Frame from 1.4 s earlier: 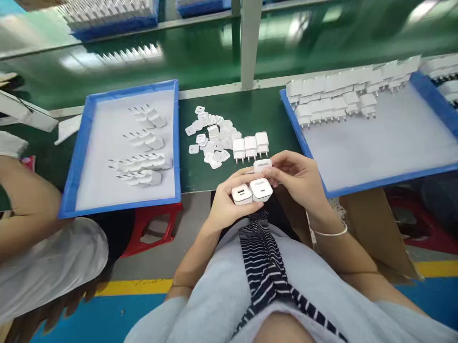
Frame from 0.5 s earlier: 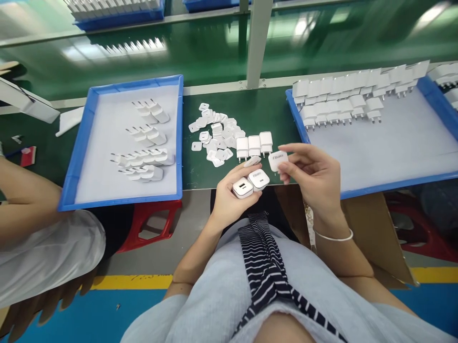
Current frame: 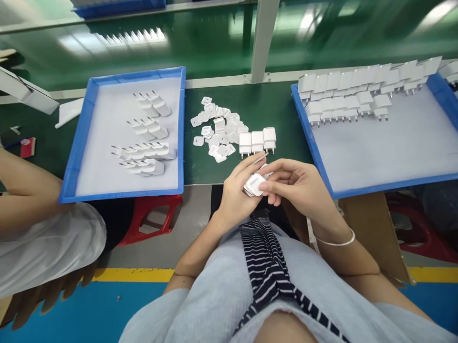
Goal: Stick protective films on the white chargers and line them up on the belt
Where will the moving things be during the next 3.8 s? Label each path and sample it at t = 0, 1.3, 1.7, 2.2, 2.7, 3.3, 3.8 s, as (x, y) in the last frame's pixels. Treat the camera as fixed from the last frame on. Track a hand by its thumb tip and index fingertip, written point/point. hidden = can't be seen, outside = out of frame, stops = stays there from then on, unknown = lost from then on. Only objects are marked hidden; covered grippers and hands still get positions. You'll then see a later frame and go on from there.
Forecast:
stack of protective films: (259, 158) (253, 149) (252, 148) (255, 152) (252, 151) (245, 143) (244, 147)
left hand: (270, 185)/(271, 162) (267, 183)/(266, 155) (269, 184)/(265, 154) (271, 185)/(267, 156) (270, 186)/(265, 154) stops
right hand: (253, 191)/(259, 178) (253, 183)/(256, 178) (252, 188)/(256, 180) (252, 189)/(261, 185) (254, 190)/(263, 188) (268, 186)/(265, 179) (254, 210)/(242, 201)

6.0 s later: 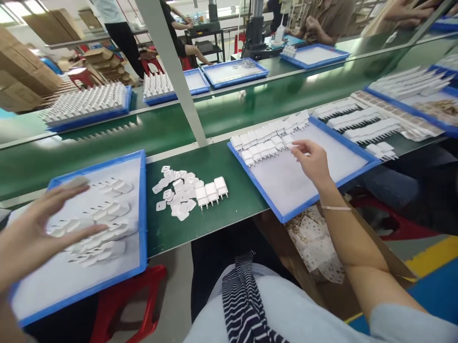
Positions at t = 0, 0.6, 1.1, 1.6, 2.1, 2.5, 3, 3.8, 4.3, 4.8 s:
pair of white chargers: (283, 142) (284, 140) (281, 142) (281, 140) (285, 143) (220, 226) (204, 230) (204, 250) (210, 248) (213, 248)
stack of protective films: (77, 182) (200, 222) (209, 226) (209, 226) (216, 217) (212, 199) hidden hidden hidden hidden
printed protective film: hidden hidden hidden hidden hidden hidden hidden (228, 224) (220, 234) (217, 236)
left hand: (105, 222)/(95, 186) (198, 246)/(204, 222) (212, 249)/(214, 227) (211, 251)/(213, 227) (223, 242)/(223, 217) (246, 234)/(226, 196) (224, 231)/(217, 209) (222, 248)/(217, 227) (221, 242)/(212, 223) (221, 241)/(213, 225)
right hand: (291, 151)/(290, 145) (286, 141)/(289, 133) (275, 142)/(284, 132) (277, 140)/(282, 132) (274, 151)/(286, 131) (224, 239)/(231, 211) (229, 238)/(216, 219) (227, 221)/(232, 218) (221, 236)/(219, 225) (218, 237)/(216, 230)

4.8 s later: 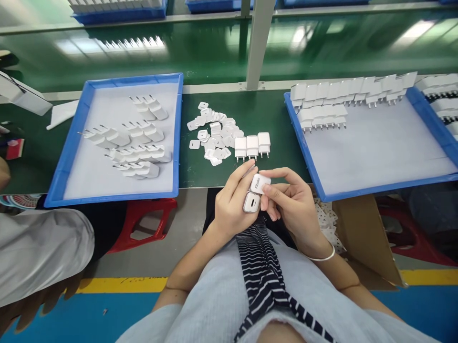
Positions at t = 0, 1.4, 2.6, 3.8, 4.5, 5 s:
pair of white chargers: (255, 193) (255, 195) (237, 189) (246, 192) (246, 192) (254, 195)
printed protective film: (260, 184) (259, 186) (244, 183) (256, 188) (256, 189) (262, 191)
left hand: (259, 191)/(261, 171) (259, 192)/(261, 173) (254, 206)/(259, 177) (264, 211)/(264, 182) (264, 210)/(264, 183) (266, 204)/(270, 180)
right hand: (262, 185)/(261, 178) (257, 187)/(261, 182) (261, 180)/(262, 178) (267, 177)/(258, 171) (267, 177)/(259, 177) (266, 172)/(260, 175)

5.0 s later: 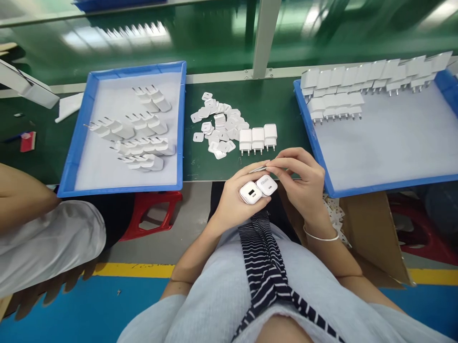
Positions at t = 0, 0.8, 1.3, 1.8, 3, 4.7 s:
pair of white chargers: (258, 190) (255, 185) (256, 188) (258, 190) (252, 188) (101, 163)
pair of white chargers: (349, 102) (349, 102) (349, 102) (349, 102) (349, 102) (338, 99)
printed protective film: (267, 185) (262, 176) (263, 177) hidden (261, 183) hidden
printed protective film: (262, 169) (258, 190) (253, 193) (255, 195) (243, 192) hidden
left hand: (270, 198)/(275, 174) (269, 189)/(270, 169) (266, 192)/(269, 169) (264, 190)/(271, 172) (271, 193)/(269, 171) (163, 183)/(166, 161)
right hand: (271, 165)/(265, 168) (261, 189)/(262, 182) (257, 191)/(257, 185) (257, 193)/(256, 188) (248, 215)/(240, 194) (341, 96)/(360, 73)

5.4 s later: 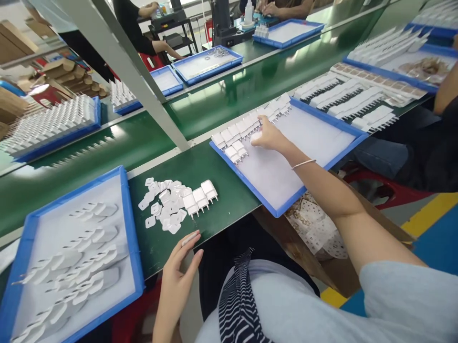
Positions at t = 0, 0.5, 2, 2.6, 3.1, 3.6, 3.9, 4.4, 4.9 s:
pair of white chargers: (255, 137) (248, 205) (180, 273) (188, 272) stops
stack of protective films: (188, 239) hidden (193, 244) stops
printed protective film: hidden hidden (211, 226) (207, 254) (207, 257) stops
left hand: (203, 251)/(202, 238) (255, 210)/(242, 194) (215, 263)/(206, 245) (214, 257)/(207, 242) (212, 262)/(207, 245) (213, 263)/(207, 246) (214, 260)/(209, 245) (218, 260)/(209, 244) (217, 266)/(211, 247)
right hand: (255, 146)/(257, 118) (240, 219)/(258, 194) (216, 226)/(214, 228) (212, 253)/(204, 245) (210, 256)/(204, 244) (207, 258)/(209, 247) (204, 258)/(210, 246) (204, 250)/(206, 239) (204, 228)/(205, 230)

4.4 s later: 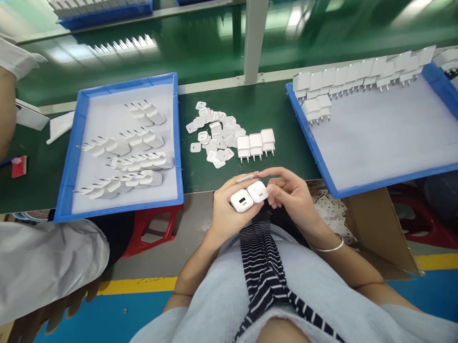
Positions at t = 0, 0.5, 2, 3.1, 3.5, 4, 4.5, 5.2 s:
pair of white chargers: (249, 196) (248, 198) (249, 200) (251, 202) (256, 202) (254, 204) (253, 199) (131, 134)
printed protective film: (258, 191) (256, 195) hidden hidden hidden (264, 199) (262, 192) hidden
printed protective film: hidden (261, 169) (245, 202) (247, 205) (249, 208) (246, 208) (244, 205) hidden
left hand: (263, 200)/(263, 182) (257, 205)/(261, 187) (258, 199)/(262, 204) (259, 200)/(264, 202) (263, 203)/(268, 198) (270, 208)/(273, 190) (264, 202)/(267, 186) (133, 150)/(136, 133)
right hand: (261, 185)/(258, 178) (263, 166)/(263, 168) (246, 196)/(239, 198) (247, 197)/(241, 201) (251, 203)/(251, 197) (274, 200)/(260, 198) (259, 208)/(240, 205) (251, 187)/(246, 176)

